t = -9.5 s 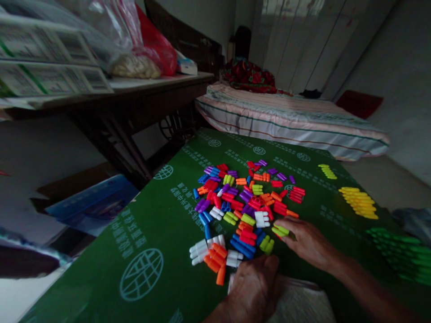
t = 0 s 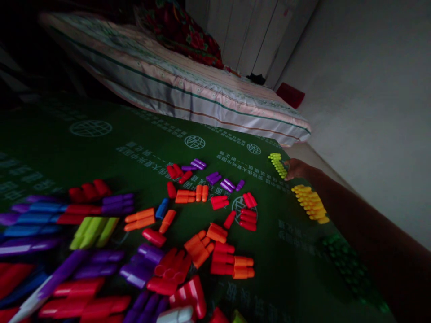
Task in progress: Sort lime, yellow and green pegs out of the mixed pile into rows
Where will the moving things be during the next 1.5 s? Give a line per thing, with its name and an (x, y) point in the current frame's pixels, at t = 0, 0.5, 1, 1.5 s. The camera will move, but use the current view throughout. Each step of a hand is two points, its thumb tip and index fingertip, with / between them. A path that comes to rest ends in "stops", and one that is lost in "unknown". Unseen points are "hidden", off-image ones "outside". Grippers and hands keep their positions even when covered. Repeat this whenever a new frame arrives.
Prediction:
lime double peg: hidden outside outside (189, 302)
right hand: (285, 180)/(280, 170) (285, 178)/(283, 167) outside/(187, 303) outside

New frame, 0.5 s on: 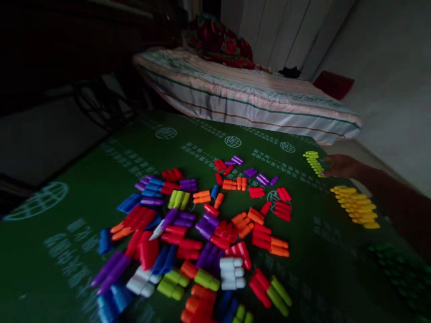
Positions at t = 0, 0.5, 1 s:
lime double peg: (207, 280) (207, 280) (236, 251)
right hand: (320, 174)/(318, 163) (253, 266)/(237, 248) (235, 262)/(226, 260)

